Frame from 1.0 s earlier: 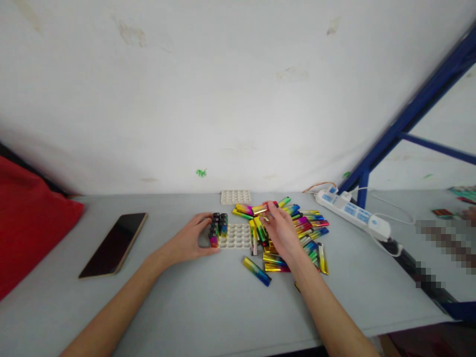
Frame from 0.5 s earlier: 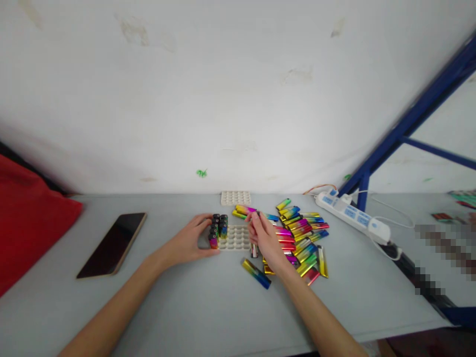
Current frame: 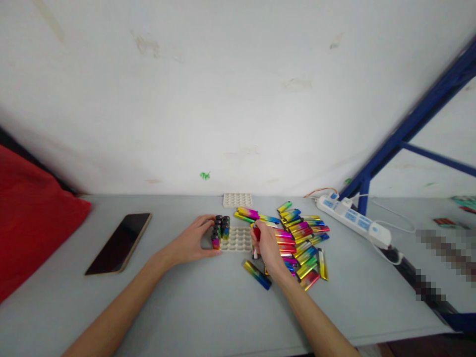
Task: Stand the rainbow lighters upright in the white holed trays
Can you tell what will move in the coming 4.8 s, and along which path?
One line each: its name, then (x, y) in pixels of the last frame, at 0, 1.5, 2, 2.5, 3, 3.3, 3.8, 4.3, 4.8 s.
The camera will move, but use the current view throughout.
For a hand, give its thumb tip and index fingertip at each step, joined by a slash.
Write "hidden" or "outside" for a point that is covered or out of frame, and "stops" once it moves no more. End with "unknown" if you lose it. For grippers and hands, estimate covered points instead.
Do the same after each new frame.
red and gold lighter: (256, 232) (222, 236) stops
red and gold lighter: hidden hidden (295, 241) (278, 230) (248, 223) (246, 230) (244, 229) (229, 242) (222, 244)
right hand: (257, 213)/(252, 240) (244, 231)/(244, 236) (286, 244)/(286, 241) (278, 231)/(281, 229) (244, 214)/(242, 214) (238, 221)/(246, 238) (236, 225)/(240, 237) (227, 241)/(231, 247) (240, 250)/(244, 252)

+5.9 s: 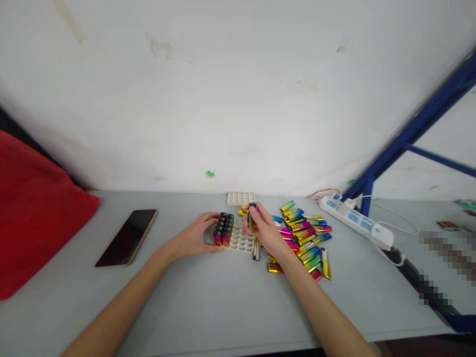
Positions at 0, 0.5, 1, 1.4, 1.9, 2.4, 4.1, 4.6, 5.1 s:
blue and gold lighter: (252, 216) (251, 225) (246, 222) (241, 223) (239, 222) (236, 219) stops
blue and gold lighter: (275, 218) (275, 218) (275, 218) (275, 218) (275, 218) hidden (263, 220) (256, 223) (242, 226)
right hand: (250, 207)/(246, 214) (241, 220)/(245, 230) (241, 220)/(242, 226) (240, 224)/(238, 222) (240, 226)/(239, 224) (253, 217)/(250, 210) (256, 217)/(264, 233) (250, 218)/(250, 230) (238, 230)/(243, 233)

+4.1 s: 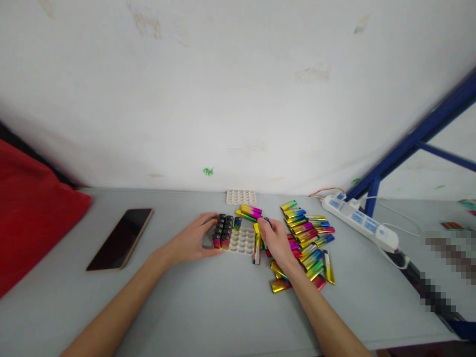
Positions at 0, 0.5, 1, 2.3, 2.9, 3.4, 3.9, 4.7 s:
blue and gold lighter: (264, 223) (257, 227) (241, 229) (236, 228) stops
magenta and gold lighter: (251, 210) (251, 210) (251, 210) (254, 212) (257, 222) (257, 228) (252, 226) (241, 230)
right hand: (257, 218)/(264, 235) (250, 220)/(250, 232) (238, 231)/(242, 233) (258, 213)/(255, 211) (260, 207)/(254, 211) (255, 209)/(256, 236) (254, 211)/(245, 231) (237, 235)/(237, 231)

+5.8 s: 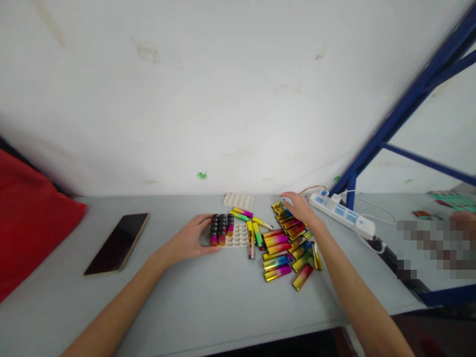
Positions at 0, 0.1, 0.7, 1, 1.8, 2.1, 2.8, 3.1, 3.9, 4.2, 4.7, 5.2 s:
green and gold lighter: (279, 205) (279, 205) (273, 193) (259, 213) (249, 229) (240, 226) (234, 232) stops
blue and gold lighter: (282, 211) (282, 211) (282, 211) (282, 211) (282, 211) (282, 211) (282, 211) (282, 211) (288, 213) (288, 214) (286, 198) (259, 209)
right hand: (284, 201)/(278, 198) (285, 204)/(278, 200) (277, 192)/(275, 193) (263, 195)/(259, 208) (237, 225)/(242, 237) (235, 225)/(239, 235) (231, 238)/(236, 240) (231, 238)/(234, 237) (291, 216)/(287, 211) (290, 218)/(286, 214) (286, 200)/(288, 197) (253, 209)/(253, 213)

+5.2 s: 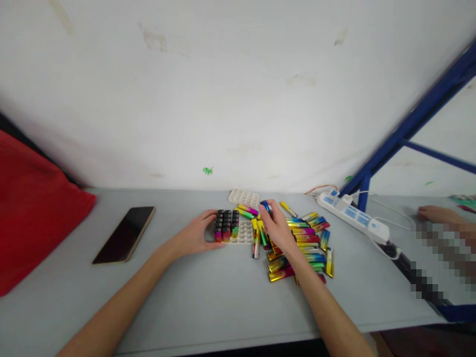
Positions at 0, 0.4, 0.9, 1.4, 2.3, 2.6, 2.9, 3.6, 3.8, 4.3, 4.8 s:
blue and gold lighter: (266, 207) (258, 224) (246, 226) (238, 234) (232, 238) stops
silver and gold lighter: (256, 241) (256, 241) hidden hidden (256, 241) (261, 224) (257, 221) (260, 228) (260, 228) (253, 221) (245, 219)
right hand: (259, 206)/(258, 211) (248, 219)/(253, 232) (242, 225)/(244, 233) (233, 240)/(238, 239) (250, 239)/(256, 231) (258, 217)/(264, 221) (255, 219)/(257, 215) (256, 212)/(263, 236) (258, 211)/(261, 235) (248, 219)/(248, 219) (241, 224)/(237, 218)

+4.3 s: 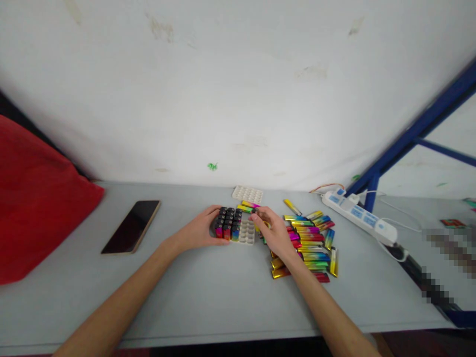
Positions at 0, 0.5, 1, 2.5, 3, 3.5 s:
silver and gold lighter: (257, 217) (249, 216) stops
green and gold lighter: (247, 208) (249, 210) (250, 210) (261, 224) (257, 221) (249, 218)
right hand: (252, 215)/(252, 216) (244, 220)/(240, 214) (257, 214)/(252, 209) (259, 206)/(261, 232) (253, 213)/(249, 220) (247, 221)/(244, 218)

